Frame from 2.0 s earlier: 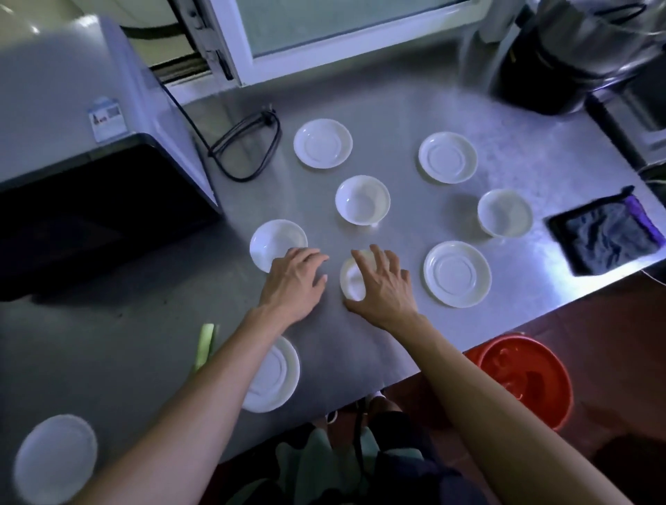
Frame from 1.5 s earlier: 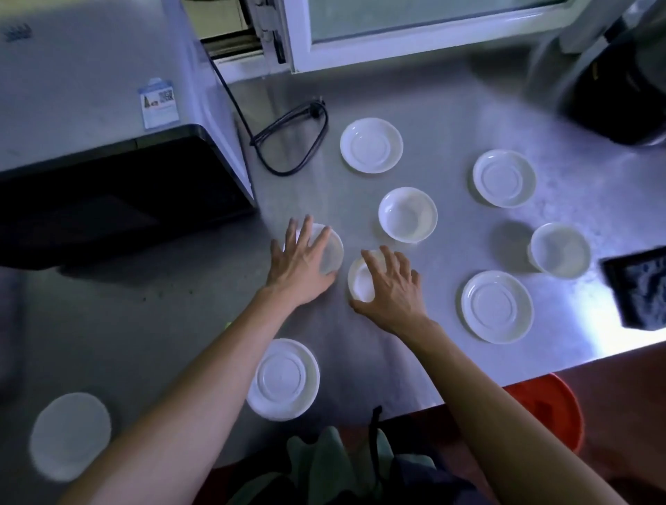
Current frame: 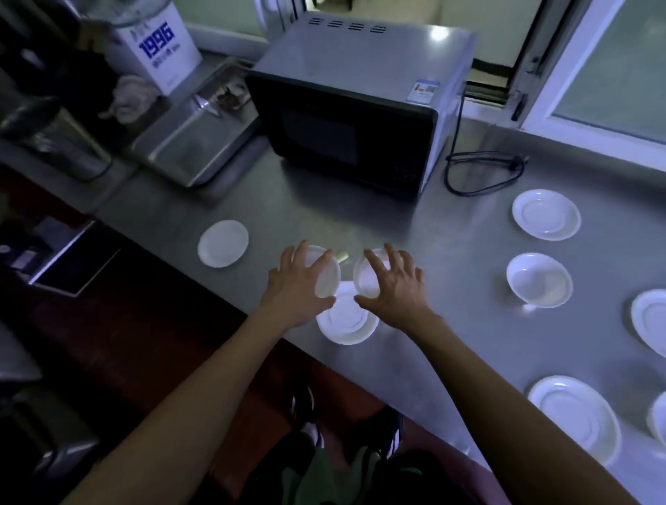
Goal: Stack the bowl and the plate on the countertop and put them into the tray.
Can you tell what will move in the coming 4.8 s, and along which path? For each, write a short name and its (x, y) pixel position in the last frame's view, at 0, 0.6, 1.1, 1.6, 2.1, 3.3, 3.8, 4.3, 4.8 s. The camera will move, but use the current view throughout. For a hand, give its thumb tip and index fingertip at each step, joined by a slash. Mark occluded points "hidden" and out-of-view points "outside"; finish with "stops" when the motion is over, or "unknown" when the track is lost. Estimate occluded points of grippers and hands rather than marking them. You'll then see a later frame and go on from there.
small white bowl: (379, 275) (269, 274) (164, 255) (138, 215) (162, 162) (221, 133) (227, 137) (224, 136) (201, 118)
small white bowl: (314, 272) (179, 295) (76, 296) (65, 252) (89, 178) (194, 116) (203, 116) (199, 115) hidden
left hand: (335, 299)/(329, 250) (201, 311)/(182, 268) (97, 308)/(72, 266) (83, 261)/(65, 227) (101, 189)/(92, 156) (196, 129)/(206, 105) (203, 130)/(214, 105) (199, 123)/(209, 106) (164, 95)/(173, 92)
right hand: (354, 298)/(370, 249) (237, 305)/(239, 254) (122, 288)/(118, 238) (97, 236)/(102, 195) (122, 170)/(133, 135) (184, 123)/(210, 104) (192, 127)/(217, 108) (190, 126)/(214, 107) (172, 113)/(191, 91)

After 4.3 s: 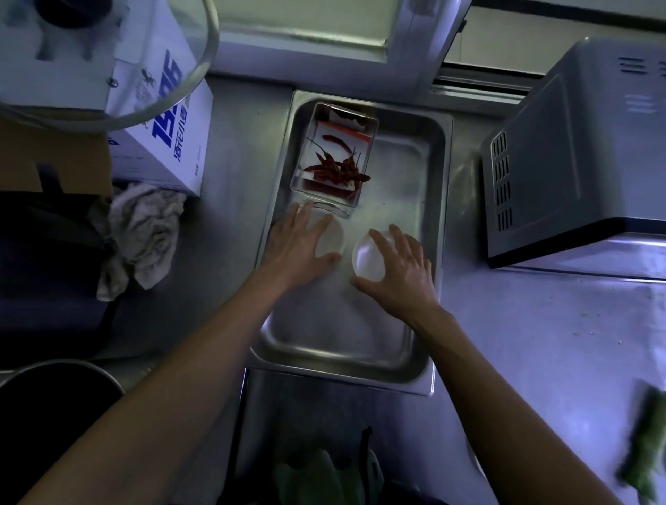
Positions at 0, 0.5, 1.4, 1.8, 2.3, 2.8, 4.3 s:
small white bowl: (378, 258) (311, 234) (317, 245) stops
left hand: (337, 256)/(327, 213) (266, 234)/(266, 215) (277, 240)/(277, 216) (355, 280)/(359, 246) (489, 376)/(501, 339) outside outside
right hand: (350, 280)/(375, 228) (293, 261)/(308, 206) (303, 265)/(316, 225) (390, 300)/(411, 265) (543, 420)/(567, 387) outside outside

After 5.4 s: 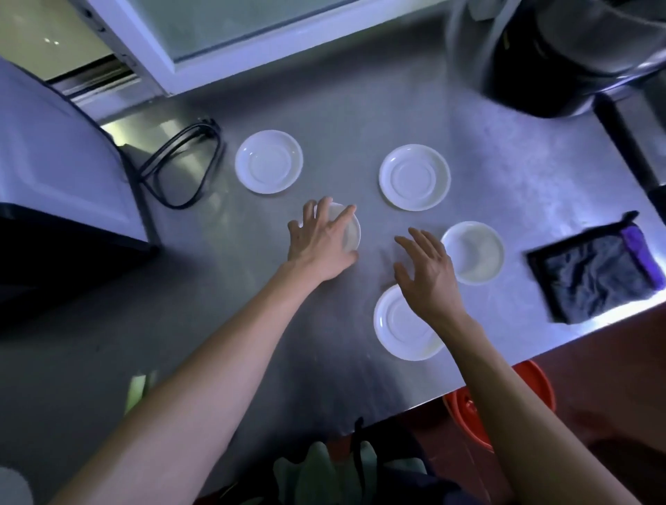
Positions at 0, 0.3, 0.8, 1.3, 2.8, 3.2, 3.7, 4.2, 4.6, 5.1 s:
small white bowl: (333, 229) (377, 241) (395, 248) (357, 253) outside outside outside outside outside outside
small white bowl: (471, 252) (471, 252) (463, 252) (434, 253) outside outside outside outside outside outside
left hand: (354, 255)/(350, 207) (398, 266)/(399, 215) (417, 273)/(417, 224) (383, 278)/(377, 226) outside outside outside outside outside outside
right hand: (400, 267)/(401, 241) (448, 260)/(457, 232) (436, 270)/(465, 226) (407, 275)/(431, 227) outside outside outside outside outside outside

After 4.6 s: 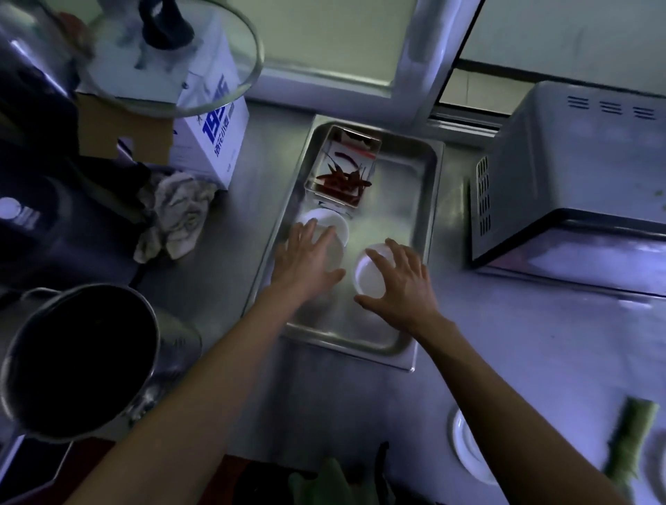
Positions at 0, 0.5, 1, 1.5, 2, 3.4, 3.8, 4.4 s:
small white bowl: (317, 249) (324, 225) (324, 228) (323, 233) hidden hidden hidden hidden
small white bowl: (381, 274) (380, 252) (378, 253) (375, 248) (319, 233) stops
left hand: (342, 272)/(332, 229) (346, 249)/(338, 208) (344, 256)/(342, 210) (335, 244)/(330, 212) (283, 229)/(285, 217) (338, 263)/(340, 239) (433, 359)/(442, 328) outside/(537, 471)
right hand: (356, 297)/(371, 248) (356, 271)/(373, 227) (356, 270)/(374, 229) (351, 264)/(370, 223) (302, 255)/(314, 212) (367, 278)/(385, 248) (469, 384)/(492, 351) outside

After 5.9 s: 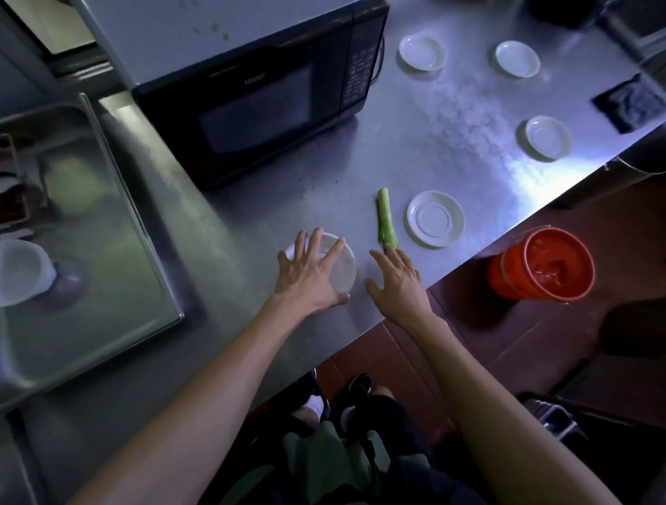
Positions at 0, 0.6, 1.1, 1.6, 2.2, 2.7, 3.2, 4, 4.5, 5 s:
small white plate: (321, 267) (373, 234) (388, 214) (384, 209) (321, 216) (202, 251) (69, 308) (100, 282) (96, 289) (82, 299)
small white plate: (435, 219) (435, 219) (431, 215) (432, 207) (379, 190) (290, 209) (168, 242) (141, 230) (128, 231) (97, 281)
left hand: (349, 297)/(340, 237) (397, 265)/(392, 210) (411, 240)/(402, 190) (410, 235)/(396, 185) (356, 235)/(327, 184) (253, 266)/(205, 213) (132, 307)/(64, 264) (146, 284)/(101, 247) (133, 287)/(89, 260) (43, 338)/(28, 321)
right hand: (367, 280)/(374, 250) (412, 252)/(427, 222) (410, 229)/(423, 193) (414, 223)/(422, 181) (361, 216)/(364, 164) (271, 251)/(265, 187) (149, 291)/(130, 221) (122, 275)/(106, 209) (111, 277)/(92, 210) (87, 328)/(57, 267)

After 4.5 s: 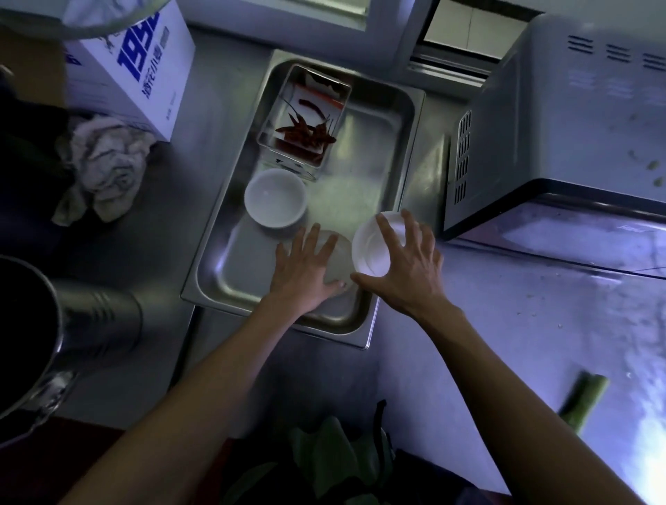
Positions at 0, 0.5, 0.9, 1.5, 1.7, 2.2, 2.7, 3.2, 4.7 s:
small white plate: (388, 248) (327, 259) (318, 260) (323, 264) (323, 266) (323, 266) (323, 266) hidden hidden
left hand: (345, 284)/(332, 234) (269, 277)/(267, 252) (263, 283)/(261, 259) (269, 285)/(268, 258) (281, 285)/(280, 257) (435, 333)/(436, 303) outside outside outside
right hand: (352, 279)/(383, 215) (297, 292)/(316, 228) (290, 289)/(305, 230) (291, 289)/(313, 234) (309, 281)/(325, 237) (477, 347)/(497, 311) outside outside outside

